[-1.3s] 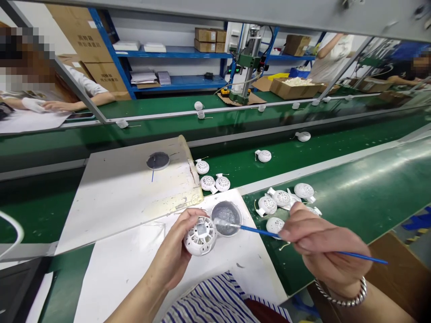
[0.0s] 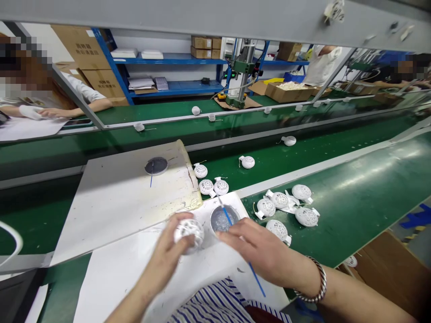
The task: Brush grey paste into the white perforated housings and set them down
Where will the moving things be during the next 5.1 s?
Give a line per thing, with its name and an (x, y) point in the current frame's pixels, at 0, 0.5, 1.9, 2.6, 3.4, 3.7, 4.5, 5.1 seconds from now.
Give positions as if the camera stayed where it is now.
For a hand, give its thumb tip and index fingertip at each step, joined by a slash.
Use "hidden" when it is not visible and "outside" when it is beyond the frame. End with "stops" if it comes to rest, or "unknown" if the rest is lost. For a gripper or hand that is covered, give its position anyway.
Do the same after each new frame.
blue-handled brush: (241, 244) (261, 215) (252, 213) (252, 200) (242, 213) (248, 215) (262, 219) (240, 215)
white perforated housing: (189, 234) (10, 212) (10, 212) (10, 212) (10, 212) (10, 212) hidden hidden
white perforated housing: (206, 187) (206, 187) (194, 222) (202, 237) (199, 239) (200, 239) (93, 211) (22, 193)
white perforated housing: (221, 188) (221, 188) (221, 188) (221, 188) (221, 188) (221, 188) (221, 188) (210, 180)
right hand: (241, 242)/(221, 235) (256, 218)/(251, 215) (253, 210)/(255, 212) (263, 194)/(264, 198) (246, 207)/(249, 209) (250, 211)/(251, 213) (257, 220)/(256, 220) (236, 215)/(236, 218)

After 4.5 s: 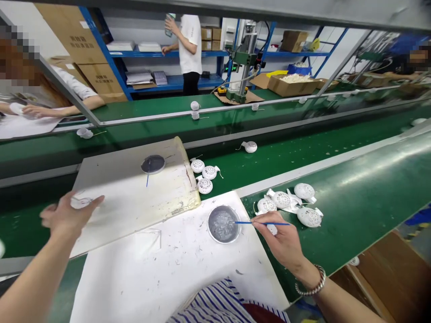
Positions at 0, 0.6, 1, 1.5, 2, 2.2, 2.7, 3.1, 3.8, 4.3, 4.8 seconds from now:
blue-handled brush: (261, 223) (238, 218) (246, 213) (252, 216) (250, 209) (244, 210) (242, 218) (251, 224) (282, 210) (250, 222) (237, 221)
white perforated housing: (58, 233) outside outside outside outside outside outside outside hidden hidden hidden
white perforated housing: (205, 186) (206, 180) (184, 187) (179, 236) (186, 247) (195, 248) (194, 244) (195, 247) (157, 234) (24, 213) hidden
white perforated housing: (209, 172) (209, 172) (209, 172) (209, 172) (209, 172) (209, 172) (209, 172) (209, 172) (209, 172) (209, 172) (200, 166)
right hand: (256, 224)/(254, 225) (234, 217)/(234, 221) (248, 211)/(248, 213) (252, 215)/(254, 216) (261, 204)/(262, 207) (257, 203)/(260, 207) (244, 215)/(246, 216) (253, 221)/(253, 221) (280, 210)/(283, 210) (246, 222)/(246, 222) (234, 221)/(234, 223)

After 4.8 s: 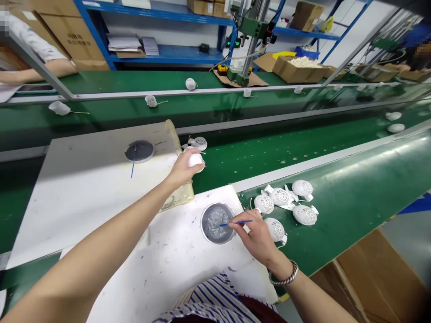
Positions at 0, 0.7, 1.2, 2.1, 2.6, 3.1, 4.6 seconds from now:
blue-handled brush: (234, 223) (252, 220) (252, 222) (285, 224) (277, 228) (257, 223) (263, 218)
white perforated housing: (196, 161) (172, 238) (192, 251) (180, 249) hidden hidden hidden
white perforated housing: (191, 150) (191, 150) (191, 150) (191, 150) (191, 150) (191, 150) (177, 241)
left hand: (201, 166)/(202, 154) (172, 218)/(177, 215) (188, 225)/(196, 224) (190, 248)/(182, 229) unknown
right hand: (231, 223)/(231, 225) (252, 217)/(253, 218) (263, 218)/(265, 218) (295, 222)/(296, 222) (275, 226)/(277, 227) (253, 224)/(252, 224) (264, 215)/(265, 217)

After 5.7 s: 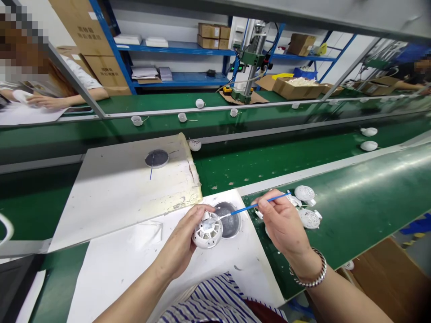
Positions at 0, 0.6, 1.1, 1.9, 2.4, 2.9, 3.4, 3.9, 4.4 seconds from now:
blue-handled brush: (252, 207) (264, 222) (330, 216) (189, 247) (140, 238) outside (127, 313) (154, 279) outside
white perforated housing: (207, 230) (206, 229) (207, 231) (33, 288) outside outside outside outside outside
white wiping cloth: (147, 235) (147, 235) (147, 235) (147, 235) (147, 240) (77, 313) (110, 263) (140, 258) (150, 301)
left hand: (205, 207)/(214, 210) (210, 233)/(208, 215) (208, 239)/(205, 219) (7, 288)/(17, 264) outside outside/(41, 313) outside/(51, 296) outside outside
right hand: (261, 200)/(262, 203) (266, 222)/(270, 221) (310, 209)/(319, 212) (184, 257)/(169, 261) (132, 243)/(139, 253) outside (95, 313)/(78, 319) (133, 292)/(118, 290) outside

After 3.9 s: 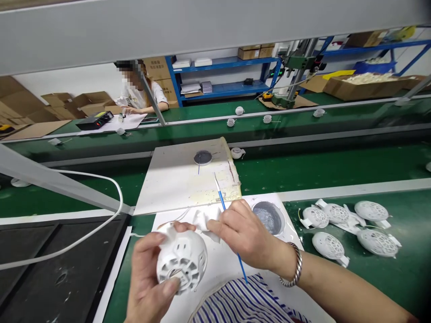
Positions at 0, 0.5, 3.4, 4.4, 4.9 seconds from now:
blue-handled brush: (230, 229) (253, 253) (321, 217) (280, 215) (293, 217)
white perforated housing: (182, 260) (192, 259) hidden hidden hidden
white perforated housing: (236, 153) (236, 153) (214, 197) (230, 213) (224, 214)
white wiping cloth: (207, 222) (223, 247) hidden hidden hidden
left hand: (174, 270)/(161, 237) (184, 270)/(177, 235) (215, 187)/(216, 185) (240, 212)/(235, 198) (224, 195)/(229, 198)
right hand: (218, 232)/(208, 229) (229, 251)/(219, 246) (324, 216)/(317, 215) (283, 214)/(280, 215) (303, 214)/(303, 214)

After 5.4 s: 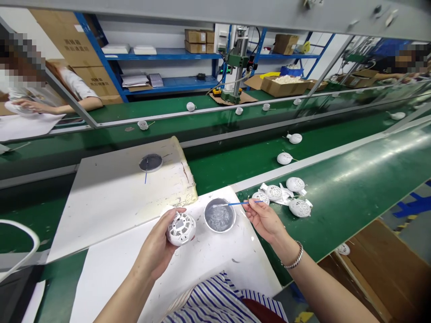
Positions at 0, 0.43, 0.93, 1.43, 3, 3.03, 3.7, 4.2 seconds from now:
blue-handled brush: (237, 204) (232, 197) (244, 228) (255, 211) (370, 242) (371, 243) (354, 238) (233, 218)
white perforated housing: (181, 229) (196, 227) (196, 229) (204, 254) hidden hidden hidden hidden
white perforated housing: (260, 199) (260, 199) (260, 199) (260, 199) (260, 199) (260, 199) (238, 175) (167, 228)
left hand: (176, 209)/(184, 210) (191, 207)/(200, 210) (192, 209)/(200, 210) (195, 218)/(216, 230) (195, 176)/(189, 173) (211, 181)/(205, 177) (248, 179)/(245, 174) (181, 242)/(165, 212)
right hand: (249, 200)/(250, 202) (251, 188)/(251, 190) (253, 228)/(245, 232) (255, 231)/(241, 233) (359, 249)/(354, 231) (359, 249)/(356, 231) (343, 241)/(342, 224) (236, 216)/(234, 217)

